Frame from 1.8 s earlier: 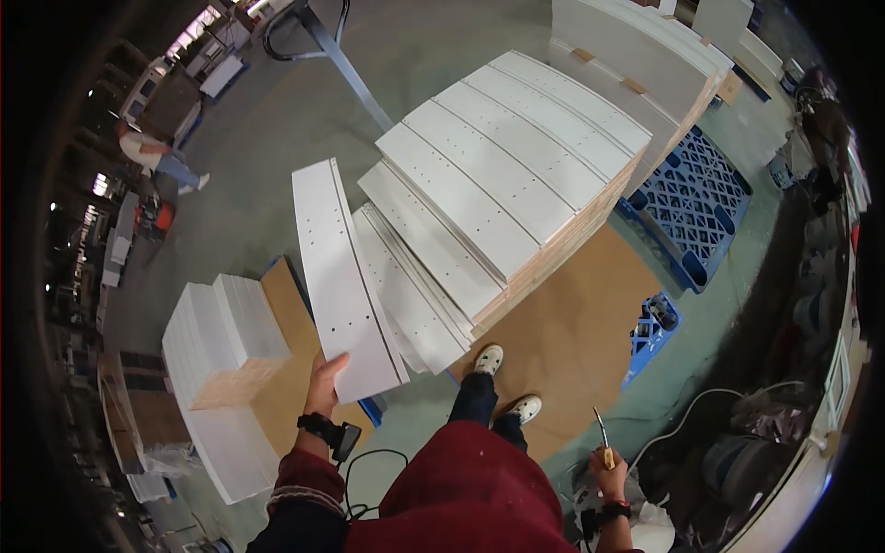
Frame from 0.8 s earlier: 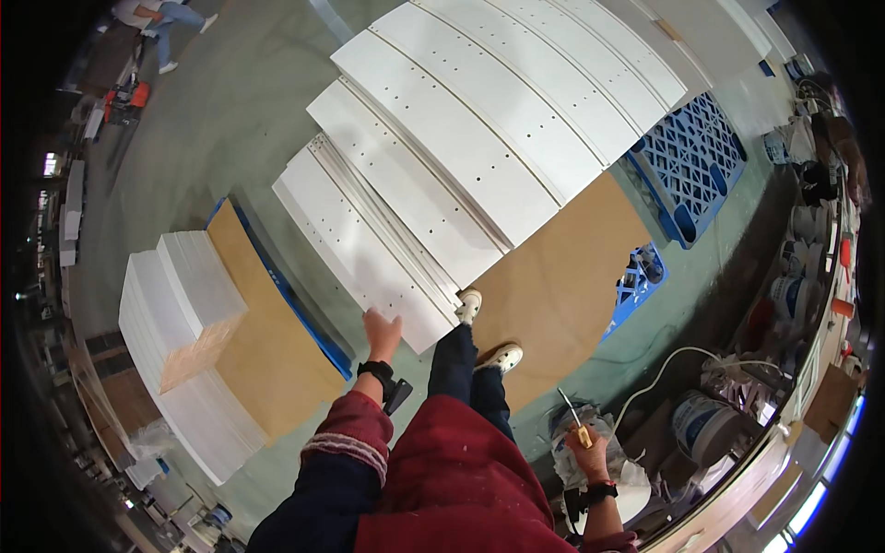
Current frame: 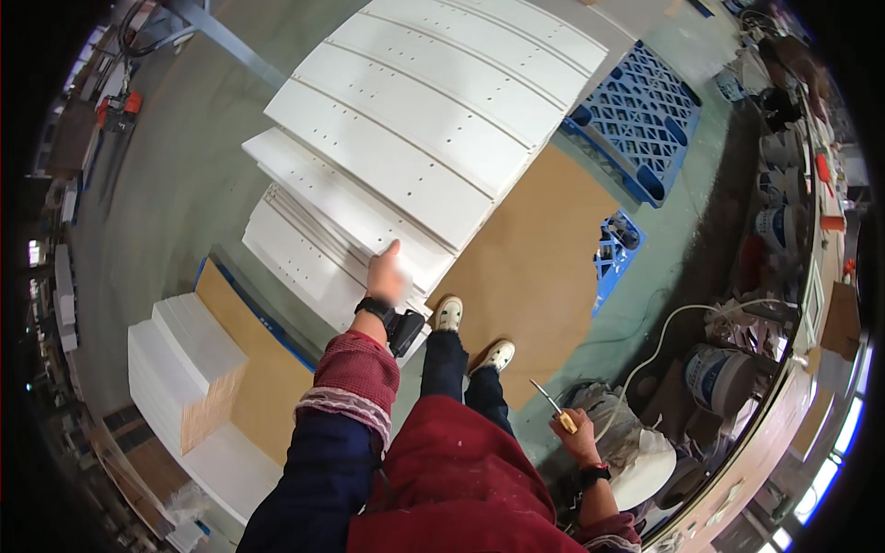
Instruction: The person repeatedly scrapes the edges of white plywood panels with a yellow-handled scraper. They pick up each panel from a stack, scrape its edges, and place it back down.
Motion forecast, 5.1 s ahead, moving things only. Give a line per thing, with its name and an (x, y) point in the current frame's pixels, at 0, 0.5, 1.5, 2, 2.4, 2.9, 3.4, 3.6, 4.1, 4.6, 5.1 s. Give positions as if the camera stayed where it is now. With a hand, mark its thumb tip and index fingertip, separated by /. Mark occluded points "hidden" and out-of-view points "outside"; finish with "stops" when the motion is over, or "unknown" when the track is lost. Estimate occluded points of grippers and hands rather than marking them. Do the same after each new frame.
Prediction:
yellow-handled scraper with hose: (561, 416) (577, 436) (631, 438) (603, 447) (604, 429) (607, 443) (588, 406) (601, 412) (581, 419) (561, 432) (550, 439)
white grooved plywood panel: (343, 205) (300, 268) (653, 453) (679, 424) (698, 449) (646, 424) (272, 364) (288, 334) (305, 292) (386, 339) (386, 339)
left hand: (396, 242)/(392, 248) (325, 365)/(318, 338) (569, 430)/(559, 418) (568, 388)/(575, 393) (560, 415)/(558, 408) (426, 442)/(425, 394) (295, 372)/(290, 350) (325, 354)/(322, 341) (367, 340)/(369, 339) (413, 281)/(402, 265) (402, 249)/(400, 258)
right hand: (551, 426)/(560, 415) (567, 440)/(576, 426) (619, 448)/(622, 443) (594, 454)/(599, 451) (593, 440)/(599, 434) (594, 447)/(600, 443) (577, 418)/(583, 409) (587, 421)/(590, 415) (569, 429)/(574, 420) (551, 439)/(559, 432) (541, 445)/(549, 438)

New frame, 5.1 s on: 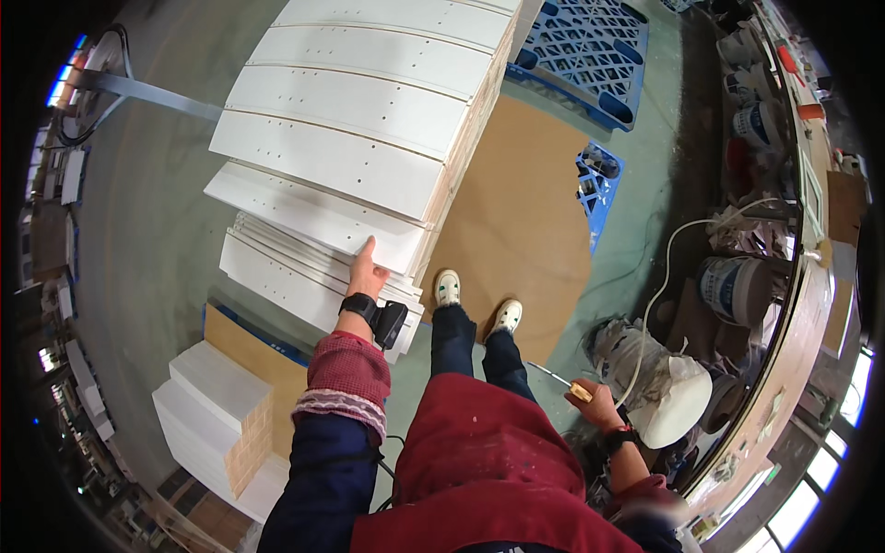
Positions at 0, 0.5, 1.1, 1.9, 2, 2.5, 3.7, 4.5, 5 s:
yellow-handled scraper with hose: (574, 388) (587, 369) (646, 342) (625, 392) (600, 410) (590, 385) (606, 355) (597, 352) (617, 360)
white grooved plywood panel: (312, 216) (257, 307) (582, 308) (581, 328) (576, 322) (565, 271) (547, 256) (245, 366) (298, 317)
left hand: (373, 239)/(374, 248) (288, 389)/(281, 366) (486, 438)/(480, 386) (547, 382)/(536, 360) (535, 390)/(529, 362) (514, 361)/(519, 329) (496, 391)/(505, 396) (309, 441)/(294, 411) (358, 355)/(354, 341)
right hand: (566, 397)/(573, 387) (578, 379)/(582, 365) (648, 356)/(654, 345) (624, 404)/(628, 396) (604, 423)/(605, 414) (595, 396)/(598, 388) (602, 365)/(608, 361) (589, 367)/(594, 357) (608, 376)/(609, 370)

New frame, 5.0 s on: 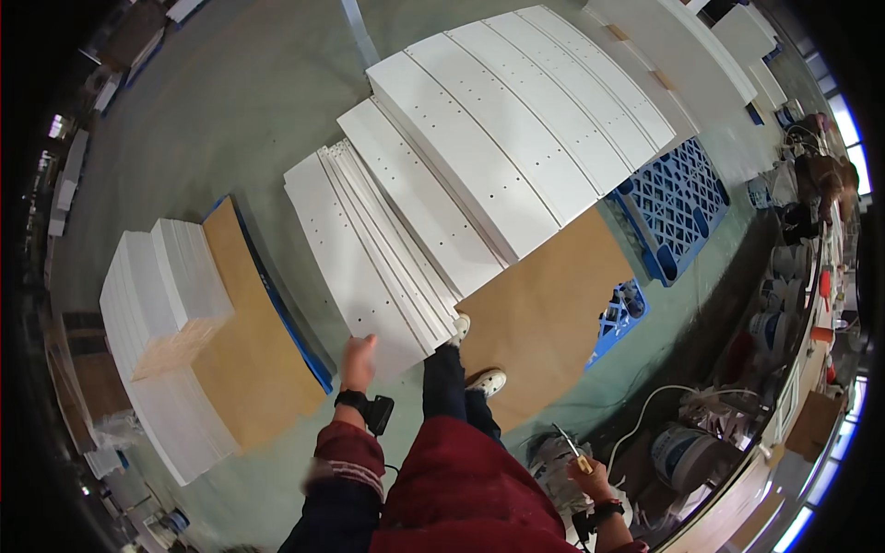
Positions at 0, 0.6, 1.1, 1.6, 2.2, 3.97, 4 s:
yellow-handled scraper with hose: (581, 459) (561, 453) (541, 457) (540, 450) (568, 448) (595, 507) (582, 514)
white grooved plywood panel: (348, 265) (347, 234) stops
white grooved plywood panel: (412, 198) (412, 198) (412, 198) (417, 190) (388, 224) (652, 477) (654, 477)
left hand: (371, 335)/(370, 321) (431, 287)/(420, 283) (442, 260)/(432, 268) (444, 258)/(436, 260) (374, 287)/(371, 268) (582, 449)/(581, 462) (581, 449)/(582, 465)
right hand: (567, 469)/(569, 464) (550, 458)/(555, 452) (531, 464)/(537, 458) (530, 457)/(537, 452) (554, 453)/(564, 441) (586, 500)/(592, 500) (577, 503)/(583, 502)

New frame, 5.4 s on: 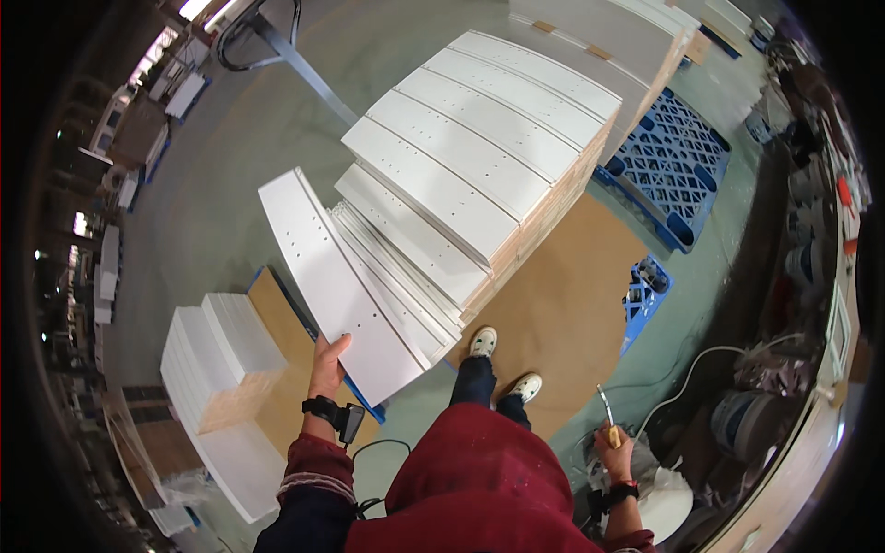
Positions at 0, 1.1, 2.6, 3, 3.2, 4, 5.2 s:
yellow-handled scraper with hose: (611, 429) (589, 428) (627, 416) (607, 459) (598, 470) (573, 467) (603, 431)
white grooved plywood panel: (332, 288) (349, 238) (349, 238) hidden hidden hidden hidden
white grooved plywood panel: (408, 236) (408, 236) (435, 280) (563, 390) (534, 402) (516, 360) (485, 257)
left hand: (347, 336)/(344, 316) (439, 316)/(438, 309) (325, 412)/(344, 369) (566, 403)/(554, 397) (541, 417)/(529, 409) (519, 379)/(508, 377) (400, 406)/(418, 356)
right hand: (597, 435)/(601, 432) (577, 434)/(583, 430) (614, 423)/(621, 416) (601, 477)/(604, 475) (599, 483)/(598, 487) (573, 477)/(576, 475) (593, 439)/(598, 439)

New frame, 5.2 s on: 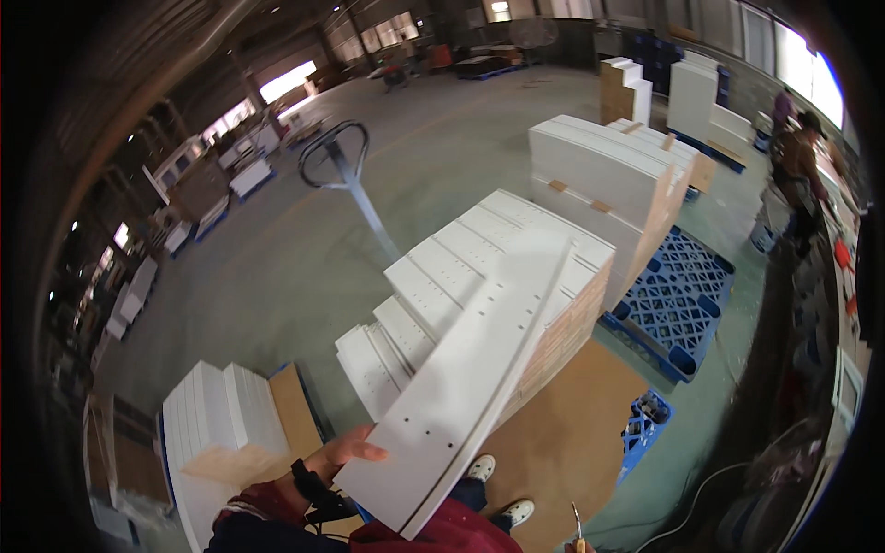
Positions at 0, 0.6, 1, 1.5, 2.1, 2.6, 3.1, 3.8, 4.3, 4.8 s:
yellow-handled scraper with hose: (579, 539) (602, 528) (598, 519) (575, 540) (536, 509) (539, 518) (570, 522) (575, 552) outside (561, 549)
white grooved plywood panel: (470, 373) (359, 404) (380, 408) (367, 395) (367, 395) (367, 395) hidden hidden hidden hidden
white grooved plywood panel: (405, 332) (405, 332) (405, 332) (405, 332) (405, 332) (421, 368) (369, 356) (512, 446) (518, 442) (500, 453)
left hand: (385, 453)/(406, 431) (359, 451)/(365, 443) (400, 459)/(402, 455) (453, 438)/(453, 424) (457, 417)/(455, 417) (450, 391)/(447, 394) (350, 399)/(358, 389) (485, 485)/(503, 474) (519, 483)/(529, 478) (492, 482)/(502, 481)
right hand: (568, 546)/(574, 548) (590, 539)/(593, 536) (582, 529)/(584, 526) (564, 547)/(566, 545) (541, 537)/(549, 538) (544, 548)/(554, 546) (558, 530)/(565, 525) outside outside outside/(564, 552)

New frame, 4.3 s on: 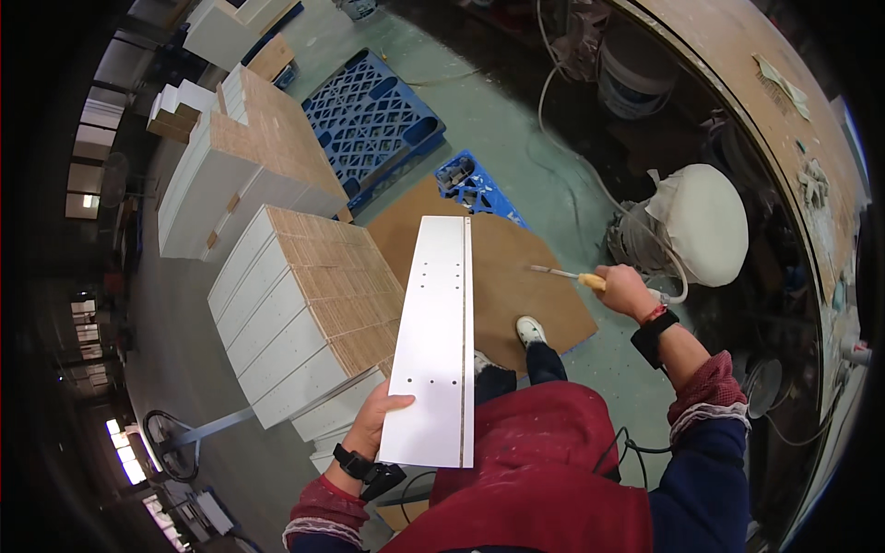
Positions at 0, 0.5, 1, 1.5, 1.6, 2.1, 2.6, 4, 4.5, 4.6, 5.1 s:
yellow-handled scraper with hose: (585, 279) (533, 346) (564, 297) (542, 303) (571, 261) (574, 291) (425, 297) (285, 335) (339, 343) (376, 344) (489, 354)
white grooved plywood panel: (434, 335) (448, 351) (404, 307) (403, 341) (416, 347) (376, 360) (315, 495) (387, 455) (387, 455) (387, 454) (389, 461)
left hand: (413, 400)/(425, 376) (400, 431)/(418, 407) (376, 382)/(395, 361) (371, 429)/(399, 402) (382, 432)/(403, 406) (357, 445)/(370, 411) (360, 537)/(352, 521) (452, 439)/(454, 449) (423, 443)/(431, 447) (422, 447)/(428, 448) (411, 460)/(418, 456)
right hand: (595, 292)/(595, 281) (549, 353)/(542, 341) (561, 310)/(565, 304) (547, 320)/(548, 311) (568, 281)/(571, 273) (572, 310)/(570, 297) (434, 316)/(419, 298) (294, 327)/(277, 328) (341, 343)/(342, 340) (378, 343)/(377, 340) (476, 363)/(482, 360)

